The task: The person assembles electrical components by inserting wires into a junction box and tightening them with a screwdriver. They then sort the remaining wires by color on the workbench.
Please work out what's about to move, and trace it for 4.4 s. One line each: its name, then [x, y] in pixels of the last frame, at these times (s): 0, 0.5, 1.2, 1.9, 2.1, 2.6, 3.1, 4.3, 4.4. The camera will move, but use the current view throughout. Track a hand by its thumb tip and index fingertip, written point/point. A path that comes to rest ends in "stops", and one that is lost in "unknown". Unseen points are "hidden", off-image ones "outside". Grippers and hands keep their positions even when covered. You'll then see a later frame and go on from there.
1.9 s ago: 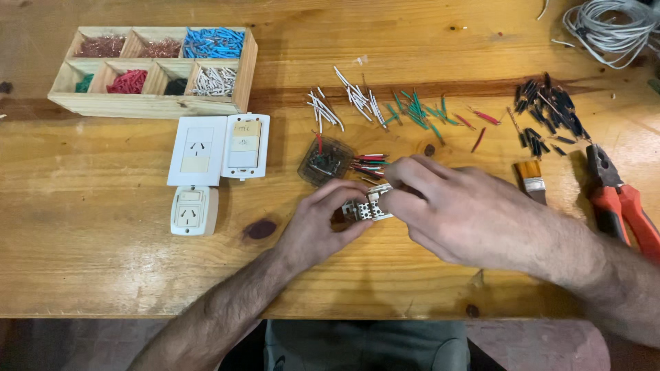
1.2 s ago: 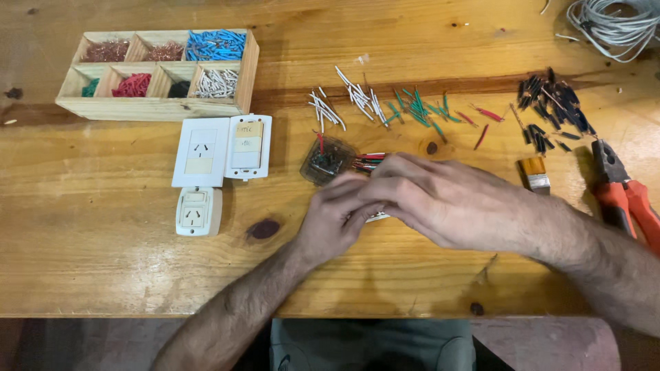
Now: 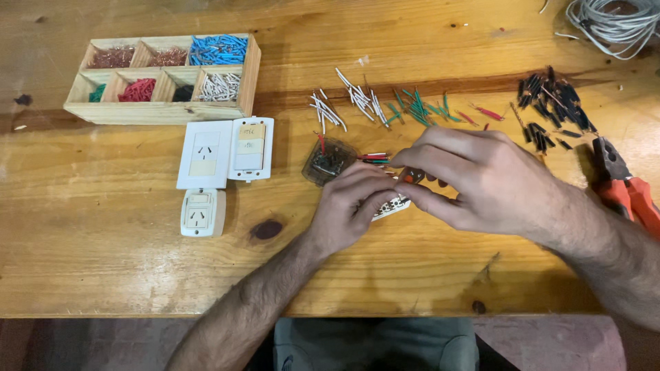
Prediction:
orange-handled screwdriver: [407, 178] [408, 190] [405, 184] hidden hidden hidden [460, 149] [422, 153] [422, 153]
left hand: [396, 195]/[398, 184] [397, 198]/[401, 187] [398, 196]/[400, 188] [402, 200]/[400, 188] [399, 196]/[398, 190] [402, 198]/[397, 186] [381, 199]/[381, 183] [387, 220]/[392, 199] [388, 219]/[393, 199]
right hand: [398, 187]/[396, 161] [426, 188]/[382, 178] [420, 194]/[405, 179] [417, 197]/[397, 187] [413, 204]/[388, 188] [420, 190]/[402, 180] [476, 156]/[484, 142] [410, 213]/[418, 212] [413, 212]/[422, 211]

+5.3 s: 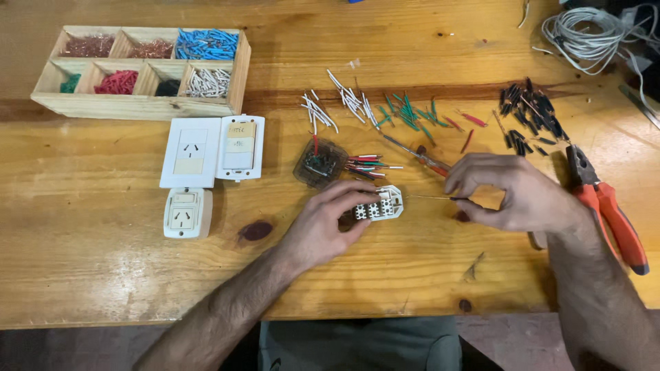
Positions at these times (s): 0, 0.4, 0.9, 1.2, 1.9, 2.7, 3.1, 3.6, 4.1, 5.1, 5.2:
white triple switch module: [376, 205] [385, 221] [386, 223] [386, 222] [384, 221] [384, 221] [384, 221] [384, 223] [391, 218] [389, 254] [382, 288]
translucent brown junction box: [320, 163] [320, 163] [320, 163] [320, 163] [320, 163] [320, 163] [320, 163] [321, 166] [324, 184] [336, 230] [336, 230]
copper wire with short black sleeve: [433, 198] [419, 206] [401, 211] [401, 209] [391, 189] [385, 169] stops
red insulated wire piece: [315, 145] [315, 145] [315, 145] [315, 145] [315, 145] [315, 145] [315, 145] [317, 146] [315, 173] hidden hidden
left hand: [371, 219]/[379, 200] [385, 224]/[377, 197] [376, 211]/[378, 214] [377, 215]/[376, 217] [364, 196]/[366, 193] [340, 178]/[342, 180] [311, 165]/[311, 179] [323, 180]/[312, 142] [326, 196]/[316, 173] [366, 304]/[347, 235] [364, 314]/[342, 257]
right hand: [455, 207]/[462, 201] [430, 210]/[434, 207] [422, 214]/[423, 211] [421, 211]/[422, 211] [411, 190]/[411, 188] [400, 171]/[404, 170] [404, 173]/[407, 174] [385, 244]/[387, 206] [391, 237]/[394, 204] [385, 278]/[394, 236] [378, 306]/[393, 257]

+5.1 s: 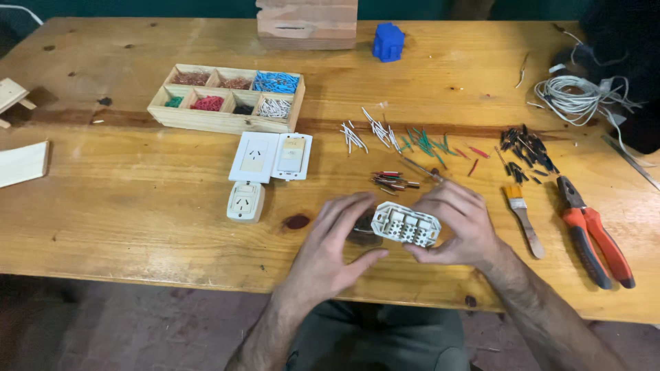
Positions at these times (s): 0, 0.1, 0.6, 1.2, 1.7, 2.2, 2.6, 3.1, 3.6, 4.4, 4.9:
white triple switch module: [405, 225] [400, 238] [350, 270] [313, 257] [277, 214] [276, 201] stops
orange-handled screwdriver: [433, 174] [433, 174] [433, 174] [433, 174] [433, 174] [433, 174] [433, 174] [433, 174] [425, 172] [443, 195] [432, 217]
translucent brown junction box: [363, 227] [363, 227] [363, 227] [363, 227] [363, 227] [363, 227] [363, 227] [363, 227] [369, 220] [379, 214] [380, 217]
red insulated wire piece: hidden hidden [361, 210] [361, 210] [361, 210] [361, 210] [361, 210] [361, 210] [369, 205] [376, 200] [379, 201]
left hand: [386, 256]/[377, 199] [386, 253]/[373, 211] [338, 279]/[333, 249] [317, 303]/[297, 252] [287, 241]/[268, 213] [279, 228]/[262, 203] [278, 229]/[260, 205] [305, 243]/[303, 212] [372, 229]/[369, 206] [379, 224]/[375, 205] [380, 223]/[378, 207]
right hand: [401, 244]/[409, 212] [396, 257]/[408, 220] [347, 303]/[364, 259] [321, 265]/[312, 235] [278, 237]/[288, 205] [286, 222]/[292, 193] [289, 227]/[289, 198] [310, 251]/[306, 245] [412, 189]/[411, 185] [451, 196]/[444, 188] [434, 215]/[428, 209]

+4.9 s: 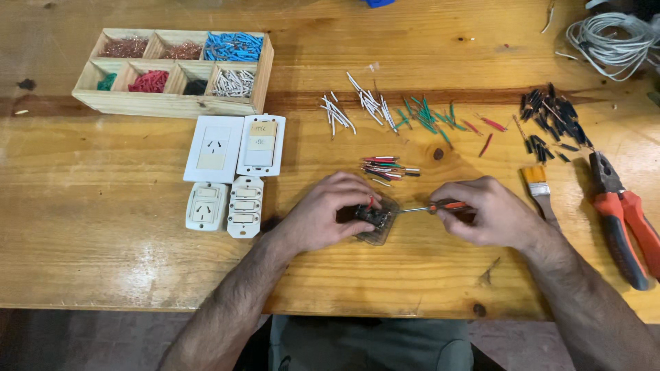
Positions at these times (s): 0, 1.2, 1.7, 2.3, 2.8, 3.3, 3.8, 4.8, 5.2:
orange-handled screwdriver: [437, 207] [418, 212] [424, 213] [424, 213] [436, 202] [420, 208] [444, 192] [431, 178] [434, 179]
translucent brown junction box: [375, 220] [375, 220] [373, 221] [375, 220] [375, 219] [375, 221] [380, 221] [385, 235] [385, 235]
black insulated wire piece: hidden hidden hidden hidden hidden [390, 209] [410, 195] [389, 185] [392, 187]
red insulated wire piece: [373, 202] [371, 203] [369, 202] [370, 202] [371, 201] [377, 204] [378, 206] [384, 231] [384, 231]
left hand: [375, 229]/[372, 207] [375, 230]/[377, 211] [375, 229]/[379, 210] [375, 229]/[380, 209] [376, 228]/[380, 207] [376, 229]/[380, 204] [380, 233]/[379, 209] [376, 188]/[379, 184] [375, 189]/[378, 191]
right hand: [441, 214]/[434, 207] [421, 210]/[429, 213] [418, 224]/[427, 208] [419, 217]/[428, 210] [433, 208]/[439, 196] [388, 216]/[387, 207] [407, 196]/[405, 192] [398, 188]/[400, 179] [398, 190]/[401, 180]

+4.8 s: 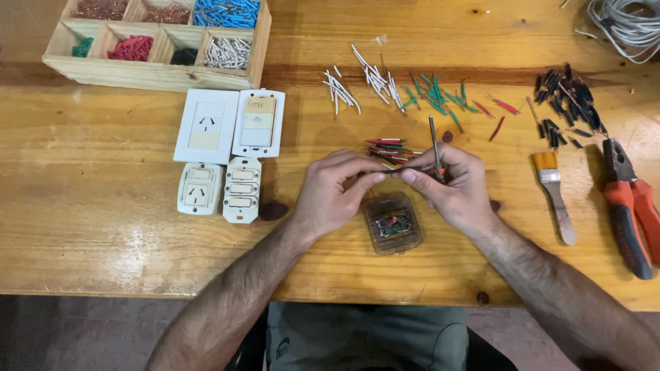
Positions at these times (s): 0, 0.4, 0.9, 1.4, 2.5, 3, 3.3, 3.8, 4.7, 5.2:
orange-handled screwdriver: [438, 163] [440, 164] [437, 167] [440, 166] [427, 173] [440, 157] [424, 156] [446, 157] [438, 171] [452, 177]
translucent brown junction box: [393, 224] [393, 224] [393, 224] [393, 224] [393, 224] [393, 224] [393, 224] [395, 223] [385, 226] [377, 215]
black insulated wire piece: [397, 170] [398, 172] [392, 169] [392, 174] [389, 176] [389, 157] [389, 157] [409, 158] stops
red insulated wire piece: [393, 220] [393, 220] [393, 220] [393, 220] [393, 220] [393, 220] [393, 220] [395, 219] [390, 233] [386, 224]
left hand: [384, 174]/[388, 170] [383, 174]/[386, 176] [377, 172]/[379, 173] [374, 173]/[378, 175] [380, 179]/[380, 173] [369, 161]/[373, 154] [369, 167]/[374, 163] [378, 218]/[388, 188] [383, 269]/[392, 207] [377, 231]/[378, 202]
right hand: [405, 174]/[408, 164] [405, 175]/[409, 165] [407, 176]/[411, 165] [408, 178]/[411, 173] [404, 182]/[408, 174] [413, 158]/[416, 153] [409, 158]/[411, 152] [419, 162]/[423, 158] [423, 179]/[424, 172] [443, 187]/[436, 176]

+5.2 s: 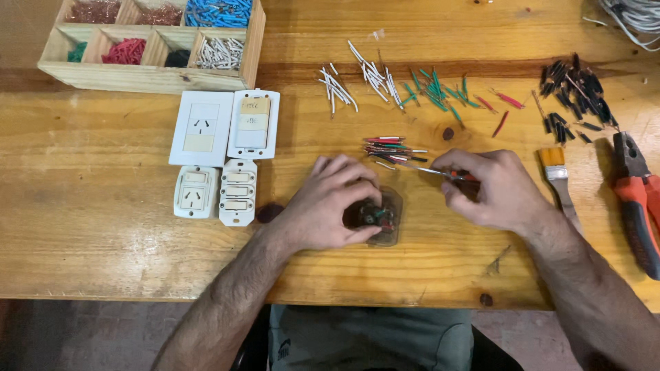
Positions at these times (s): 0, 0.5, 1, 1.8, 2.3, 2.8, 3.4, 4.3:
orange-handled screwdriver: [454, 175] [433, 187] [418, 196] [427, 196] [427, 196] [449, 171] [461, 180] [524, 149]
translucent brown junction box: [376, 215] [362, 187] [365, 188] [364, 185] [364, 186] [366, 180] [375, 187] [385, 205]
red insulated wire piece: [386, 226] [371, 189] [380, 198] [375, 201] [378, 202] [383, 191] [405, 183] [459, 159]
left hand: [377, 233]/[377, 203] [367, 195]/[361, 170] [374, 195]/[370, 178] [375, 193]/[367, 179] [374, 194]/[369, 179] [375, 188]/[368, 172] [389, 193]/[374, 177] [393, 213]/[377, 197]
right hand: [444, 186]/[438, 175] [434, 194]/[426, 188] [427, 192]/[433, 204] [413, 207]/[427, 193] [412, 205]/[430, 191] [421, 186]/[428, 174] [411, 191]/[412, 180] [469, 154]/[476, 152]

